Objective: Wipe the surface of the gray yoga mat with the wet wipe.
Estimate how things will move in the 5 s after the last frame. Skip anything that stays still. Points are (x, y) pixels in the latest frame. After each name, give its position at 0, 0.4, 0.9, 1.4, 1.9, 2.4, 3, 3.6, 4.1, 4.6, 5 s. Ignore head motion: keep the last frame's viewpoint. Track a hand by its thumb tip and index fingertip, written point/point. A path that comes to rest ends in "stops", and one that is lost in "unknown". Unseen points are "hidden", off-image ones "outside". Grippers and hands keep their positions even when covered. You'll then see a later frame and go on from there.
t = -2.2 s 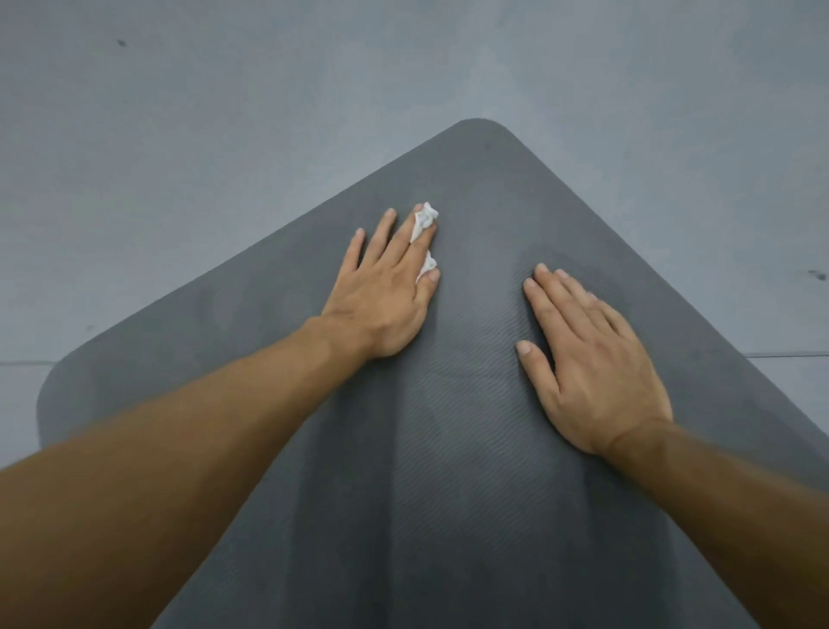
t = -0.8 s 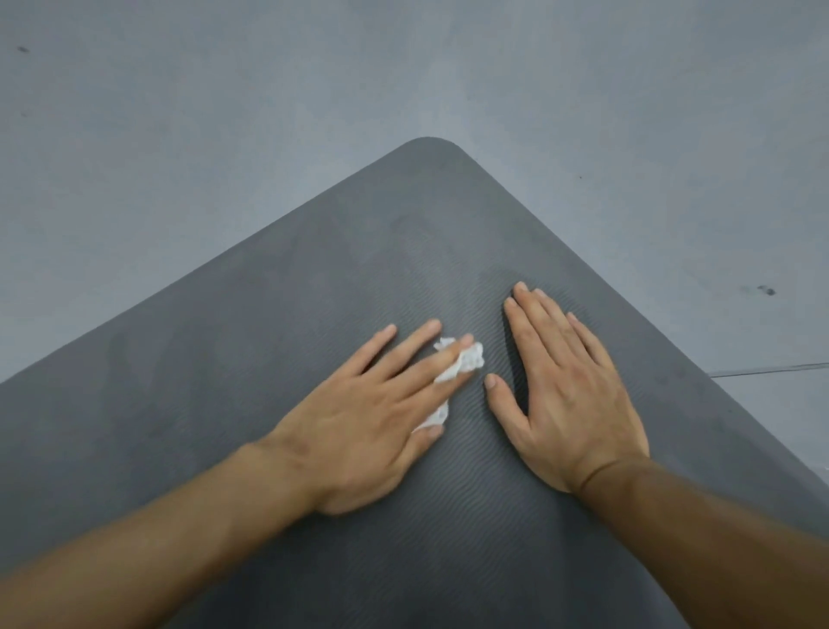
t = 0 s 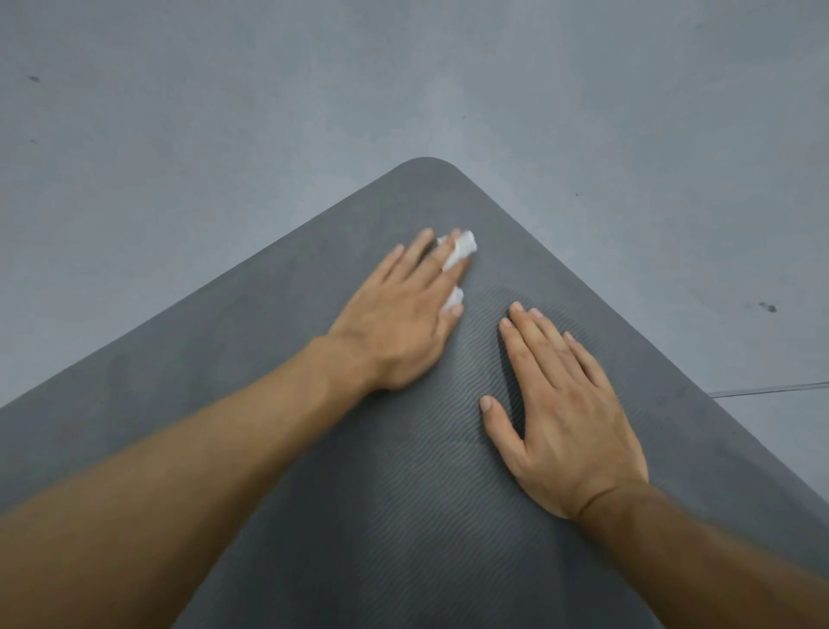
white wet wipe: (459, 252) (399, 325) (445, 186) (415, 281) (489, 195) (426, 295) (482, 228) (368, 251) (440, 316) (455, 435) (458, 304)
left hand: (456, 295)/(463, 237) (386, 376)/(416, 317) (450, 227)/(449, 176) (407, 329)/(429, 271) (489, 236)/(495, 189) (414, 347)/(441, 293) (472, 270)/(484, 222) (367, 297)/(391, 248) (431, 373)/(442, 311) (440, 507)/(457, 429) (463, 359)/(458, 297)
right hand: (487, 393)/(509, 322) (488, 392)/(510, 321) (487, 393)/(509, 322) (489, 393)/(511, 322) (487, 393)/(509, 322) (488, 394)/(511, 322) (487, 393)/(510, 321) (489, 392)/(511, 321) (497, 388)/(510, 322) (506, 387)/(511, 323) (510, 386)/(516, 326)

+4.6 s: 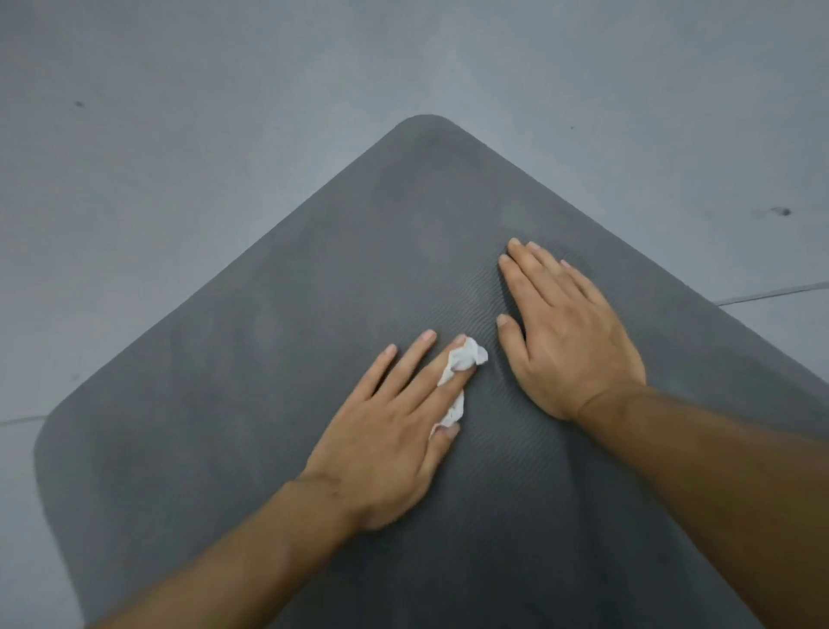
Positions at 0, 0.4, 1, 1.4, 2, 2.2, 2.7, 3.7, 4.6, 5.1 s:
white wet wipe: (461, 359) (456, 244) (465, 247) (580, 398) (555, 211) (638, 336) (574, 254) (623, 354) (579, 462) (602, 298)
left hand: (452, 420)/(464, 355) (465, 293)/(456, 238) (471, 295)/(467, 239) (564, 464)/(575, 395) (552, 260)/(556, 208) (613, 389)/(637, 328) (562, 301)/(581, 245) (584, 396)/(628, 347) (535, 512)/(573, 452) (586, 352)/(599, 289)
right hand: (505, 313)/(510, 257) (509, 312)/(514, 259) (663, 443)/(674, 375) stops

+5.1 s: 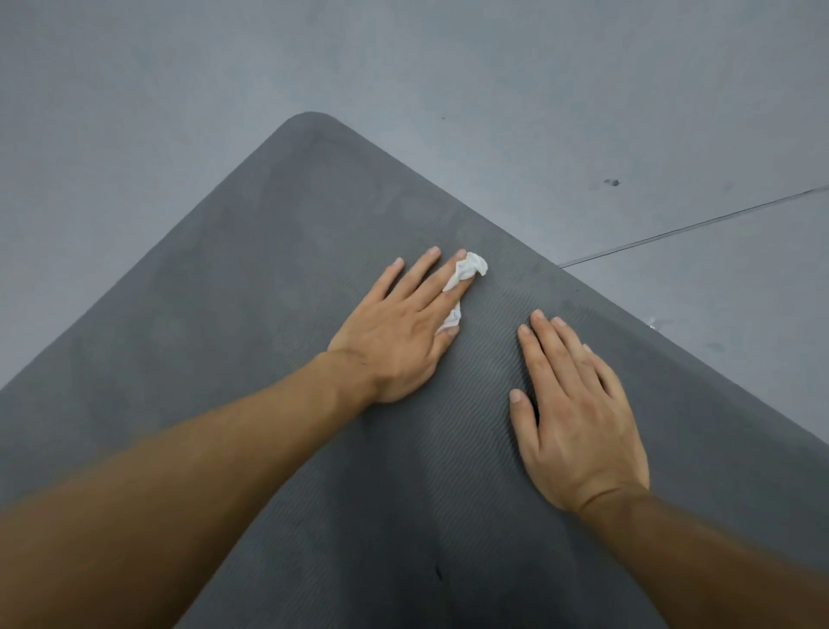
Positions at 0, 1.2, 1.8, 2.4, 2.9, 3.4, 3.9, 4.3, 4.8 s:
white wet wipe: (464, 271) (522, 262) (532, 425) (627, 309) (634, 508) (718, 355) (631, 491) (571, 574) (625, 547)
left hand: (453, 319)/(463, 264) (498, 304)/(528, 261) (498, 475)/(534, 419) (611, 354)/(632, 303) (590, 553)/(636, 500) (692, 398)/(720, 350) (594, 543)/(633, 481) outside/(577, 559) (586, 600)/(624, 533)
right hand: (521, 387)/(532, 327) (529, 383)/(572, 331) (602, 524)/(673, 466) (644, 554)/(714, 495) (645, 551)/(712, 494) (645, 551)/(713, 494) (665, 560)/(719, 497) (651, 623)/(701, 547) outside

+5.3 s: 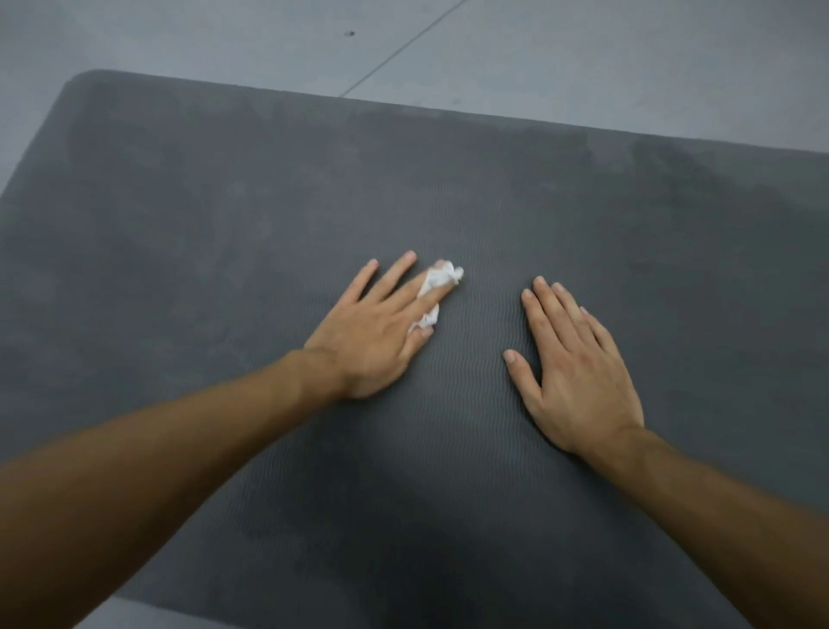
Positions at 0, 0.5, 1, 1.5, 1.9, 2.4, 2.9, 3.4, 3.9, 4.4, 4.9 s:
white wet wipe: (437, 280) (474, 330) (453, 278) (479, 396) (454, 406) (468, 421) (453, 568) (461, 469) (540, 497) (501, 309) (508, 309)
left hand: (423, 321)/(444, 271) (453, 376)/(471, 323) (436, 316)/(464, 271) (446, 438)/(478, 387) (422, 442)/(461, 397) (439, 465)/(467, 409) (403, 586)/(452, 542) (431, 516)/(460, 456) (504, 537)/(539, 486) (498, 374)/(509, 303) (512, 320)/(508, 259)
right hand: (515, 347)/(534, 290) (518, 346)/(536, 291) (517, 347)/(538, 290) (517, 346)/(538, 289) (516, 346)/(538, 289) (515, 348)/(537, 290) (507, 457)/(508, 383) (510, 493)/(503, 415) (535, 434)/(519, 375) (554, 365)/(553, 324) (509, 312)/(518, 300)

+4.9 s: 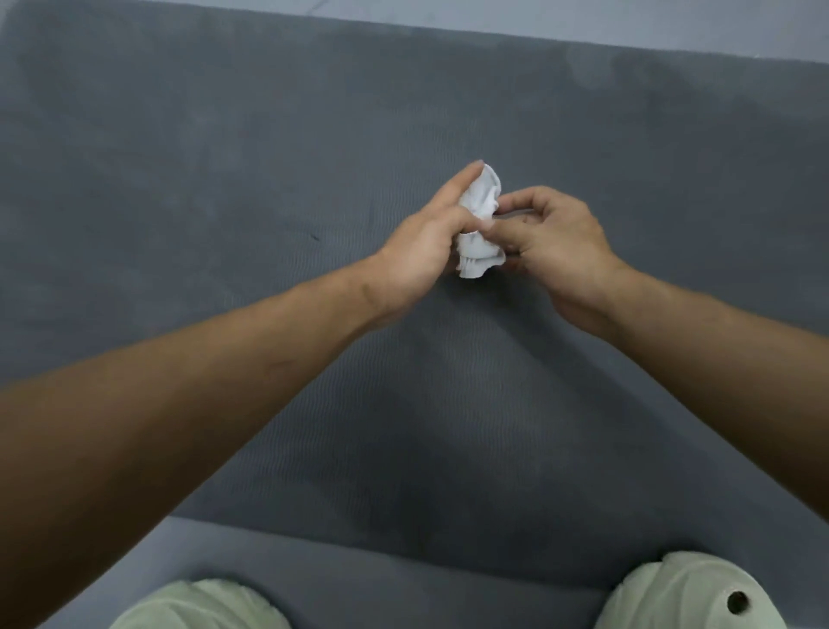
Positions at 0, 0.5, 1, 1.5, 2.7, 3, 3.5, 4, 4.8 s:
white wet wipe: (479, 220) (486, 240) (479, 221) (508, 218) (510, 122) (593, 34) (612, 50) (493, 81) (496, 210)
left hand: (481, 225)/(480, 172) (447, 223)/(454, 214) (458, 208)/(438, 193) (425, 205)/(423, 165) (430, 205)/(426, 154) (433, 205)/(426, 154) (432, 205)/(427, 155) (434, 206)/(427, 154) (438, 206)/(439, 157)
right hand: (480, 224)/(490, 212) (499, 232)/(497, 238) (467, 236)/(461, 171) (487, 290)/(505, 224) (501, 174)/(514, 128) (557, 78)/(593, 43) (578, 91)/(611, 58) (483, 135)/(488, 83) (497, 268)/(503, 212)

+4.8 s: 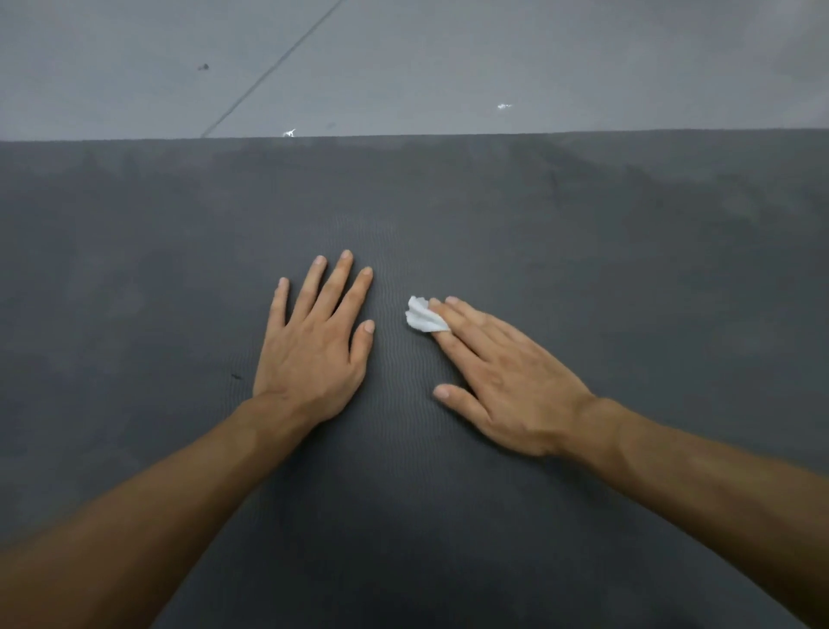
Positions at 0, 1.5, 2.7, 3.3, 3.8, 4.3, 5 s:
white wet wipe: (425, 318) (482, 388) (561, 399) (459, 531) (685, 524) (782, 563) outside
left hand: (365, 320)/(358, 266) (454, 337)/(456, 283) (463, 342)/(457, 283) (499, 356)/(500, 302) (607, 397)/(594, 330) (622, 404)/(593, 332) (618, 401)/(595, 333)
right hand: (437, 383)/(433, 315) (458, 459)/(487, 397) (536, 458)/(569, 408) (450, 619)/(481, 533) (652, 589)/(684, 533) (735, 612)/(769, 574) (813, 611)/outside

